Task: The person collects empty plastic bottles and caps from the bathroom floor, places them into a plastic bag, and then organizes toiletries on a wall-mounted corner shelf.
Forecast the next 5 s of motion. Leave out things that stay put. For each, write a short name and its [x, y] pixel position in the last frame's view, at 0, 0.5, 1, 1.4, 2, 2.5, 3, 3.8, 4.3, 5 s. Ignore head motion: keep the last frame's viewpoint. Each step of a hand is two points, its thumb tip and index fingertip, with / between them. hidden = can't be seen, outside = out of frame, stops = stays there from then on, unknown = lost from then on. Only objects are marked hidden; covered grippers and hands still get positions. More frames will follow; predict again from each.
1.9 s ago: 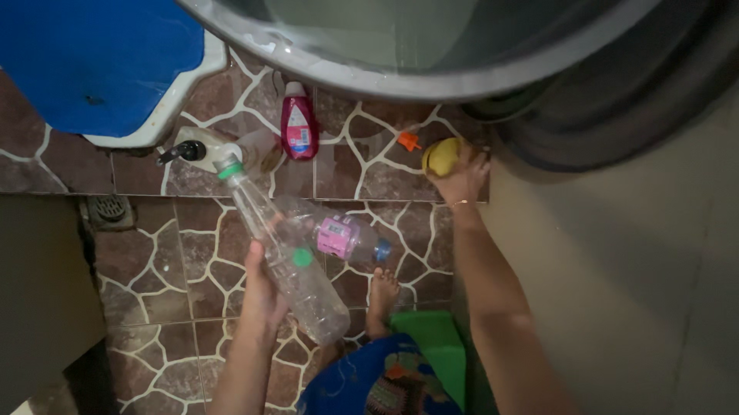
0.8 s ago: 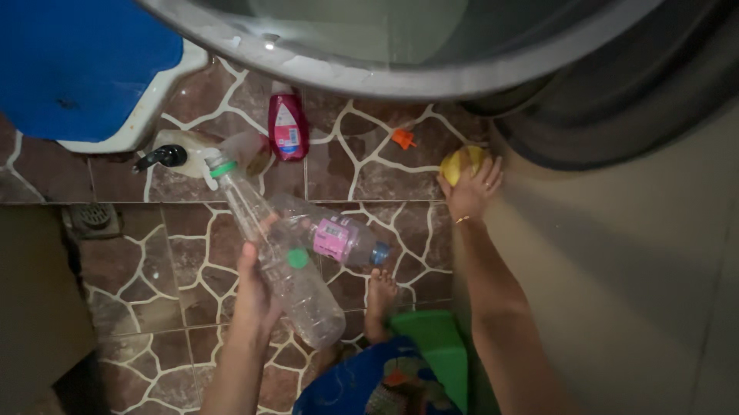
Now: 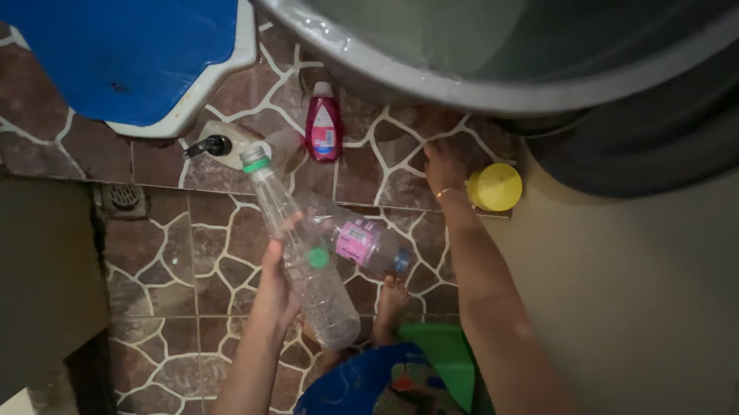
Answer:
tall clear bottle with green neck ring: [304, 254] [295, 257] [263, 279] outside hidden outside outside outside outside outside
clear bottle with pink label: [354, 240] [328, 236] [288, 332] hidden hidden hidden hidden hidden hidden hidden
green bottle cap: [319, 257] [309, 259] [289, 280] outside hidden outside outside outside outside outside
left hand: [273, 243]/[302, 212] [260, 248]/[290, 217] [197, 248]/[274, 202] unknown
right hand: [426, 164]/[425, 147] [410, 124]/[434, 118] [391, 191]/[395, 183] unknown

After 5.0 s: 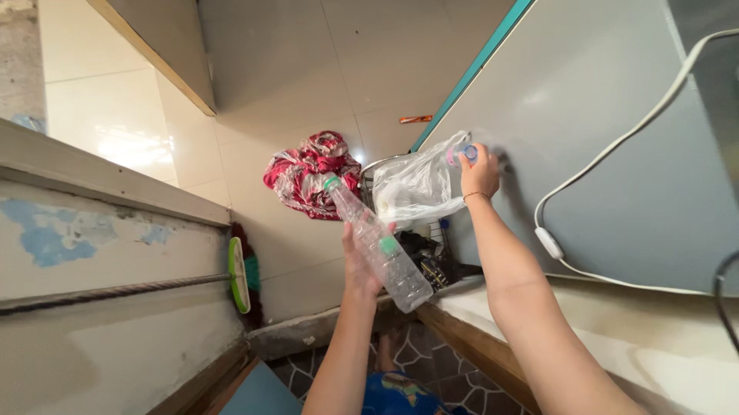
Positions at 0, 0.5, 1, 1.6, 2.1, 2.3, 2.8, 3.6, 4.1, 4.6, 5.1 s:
tall clear bottle with green neck ring: [376, 244] [379, 234] [374, 244] [395, 201] [388, 213] [382, 206] [359, 186] [355, 192] [369, 185] [449, 177] [469, 185]
clear bottle with pink label: [457, 156] [442, 171] [419, 186] [426, 196] [426, 196] [426, 196] hidden hidden hidden hidden hidden
green bottle cap: [388, 246] [388, 237] [380, 248] [402, 210] [396, 221] [412, 218] [426, 223] [402, 197] hidden hidden hidden
small orange and clear plastic toy: hidden hidden [438, 211] [439, 246] [420, 243] [421, 250] [428, 251] hidden hidden hidden hidden
white plastic bag: [418, 184] [418, 184] [413, 179] [439, 182] [439, 182] [439, 182] [439, 182] [385, 186] [391, 183] [404, 188] [423, 187]
left hand: [345, 226]/[369, 214] [351, 211]/[374, 205] [350, 218]/[371, 216] [377, 178]/[396, 172] [367, 187]/[395, 185] [357, 184]/[377, 175] [345, 177]/[338, 178] [364, 192]/[330, 189] [381, 185]/[349, 178] [463, 195]/[448, 166] [462, 204]/[464, 177]
right hand: [461, 157]/[474, 148] [457, 163]/[469, 164] [433, 189]/[433, 191] [418, 220]/[413, 204] [402, 227]/[397, 220] [420, 224]/[414, 217] [432, 231]/[431, 224] [402, 200]/[405, 201] [413, 219]/[422, 213] [423, 226]/[433, 227] [436, 224]/[449, 221]

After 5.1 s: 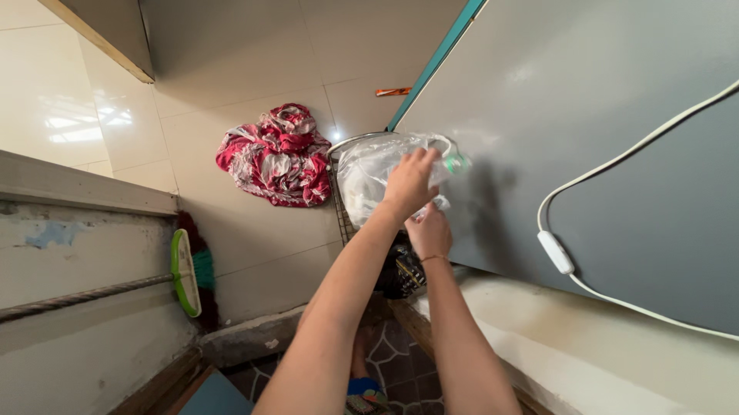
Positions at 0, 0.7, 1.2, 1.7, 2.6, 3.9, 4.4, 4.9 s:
tall clear bottle with green neck ring: [441, 168] [402, 173] hidden hidden hidden hidden hidden hidden
small orange and clear plastic toy: hidden [442, 234] [458, 211] [454, 177] [405, 199] [319, 186] [275, 195] [291, 200]
white plastic bag: [381, 179] [358, 167] [351, 173] [364, 188] [312, 303] stops
left hand: [433, 193]/[436, 159] [383, 171]/[401, 152] [380, 190]/[387, 179] [382, 172]/[392, 156] [377, 180]/[377, 154] [312, 201]/[308, 176] [267, 179]/[272, 178] [286, 187]/[276, 186]
right hand: [405, 215]/[421, 208] [419, 229]/[425, 225] [437, 220]/[438, 219] [432, 159]/[424, 151] [419, 150]/[406, 155] [329, 184]/[317, 172] [287, 204]/[284, 184] [300, 202]/[297, 192]

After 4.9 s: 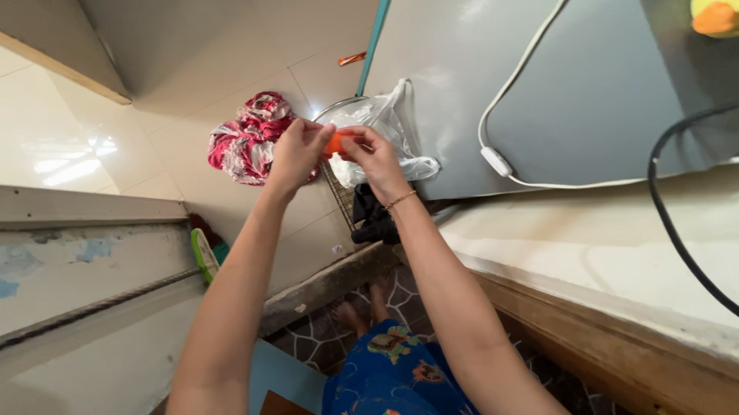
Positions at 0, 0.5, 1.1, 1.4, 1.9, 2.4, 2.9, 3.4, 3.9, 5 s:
small orange and clear plastic toy: [337, 142] [366, 147] [375, 126] [379, 125] [367, 136] [360, 138] [351, 131] [297, 145] [329, 195] [395, 152]
white plastic bag: [379, 136] [379, 136] [379, 136] [379, 136] [379, 136] [379, 136] [379, 136] [350, 140] [321, 114] [362, 31]
left hand: [332, 129]/[323, 132] [364, 158]/[364, 134] [357, 121]/[365, 110] [359, 114]/[373, 113] [358, 149]/[368, 119] [358, 149]/[355, 125] [350, 143]/[328, 112] [294, 139]/[289, 138] [327, 174]/[332, 178] [404, 128]/[405, 118]
right hand: [347, 140]/[342, 135] [376, 134]/[368, 148] [377, 134]/[374, 117] [382, 133]/[378, 118] [383, 123]/[368, 126] [376, 125]/[364, 133] [372, 124]/[349, 122] [360, 161]/[370, 143] [343, 169]/[342, 163] [430, 119]/[431, 118]

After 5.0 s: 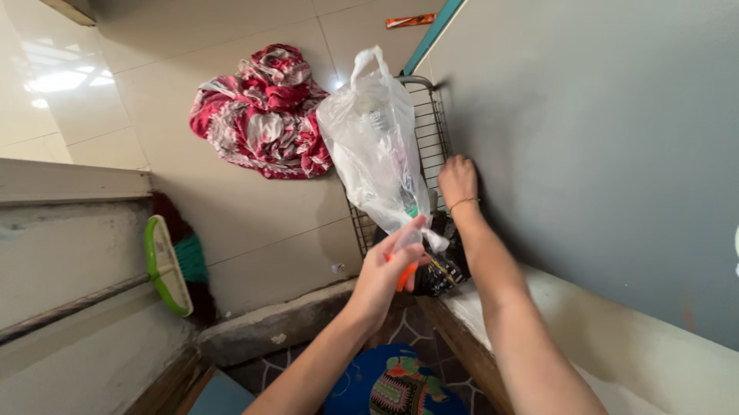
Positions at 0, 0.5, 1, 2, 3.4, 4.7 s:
tall clear bottle with green neck ring: [398, 179] [406, 205] hidden hidden hidden hidden
clear bottle with pink label: [398, 159] [404, 184] [394, 173] hidden hidden hidden
small orange and clear plastic toy: [403, 269] [419, 282] [418, 283] [420, 240] outside hidden
white plastic bag: [375, 148] [385, 185] [386, 184] [429, 160] [411, 192] [411, 192]
left hand: [419, 245]/[422, 215] [428, 264]/[423, 234] [425, 258]/[424, 231] [412, 223]/[420, 218] outside outside
right hand: [447, 169]/[448, 168] [396, 127]/[389, 125] [441, 134]/[448, 130] [444, 162]/[447, 141] [357, 407]/[367, 381] outside

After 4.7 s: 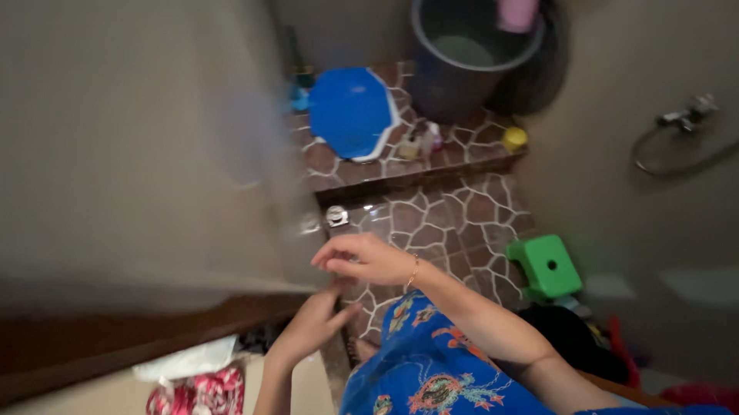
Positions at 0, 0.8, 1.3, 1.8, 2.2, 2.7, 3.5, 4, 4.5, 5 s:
red shampoo bottle: [436, 138] [436, 138] [436, 138] [435, 147] [437, 146] [488, 110] [504, 97] stops
translucent toiletry bottle with white cap: [428, 141] [428, 141] [428, 141] [435, 134] [435, 123] [458, 117] [488, 111] stops
left hand: [359, 306]/[351, 282] [455, 148]/[450, 141] [442, 136]/[432, 123] [440, 146]/[433, 131] [435, 140]/[433, 126] [460, 128]/[453, 123] [492, 122]/[483, 120] [443, 126]/[437, 119] [402, 158]/[393, 149] [400, 153]/[392, 148]
right hand: [330, 266]/[319, 262] [471, 126]/[467, 121] [453, 139]/[451, 136] [432, 148]/[437, 135] [432, 152]/[441, 142] [481, 118]/[493, 114] [505, 103]/[515, 101] [528, 85]/[519, 84] [468, 118]/[476, 115] [403, 146]/[399, 146]

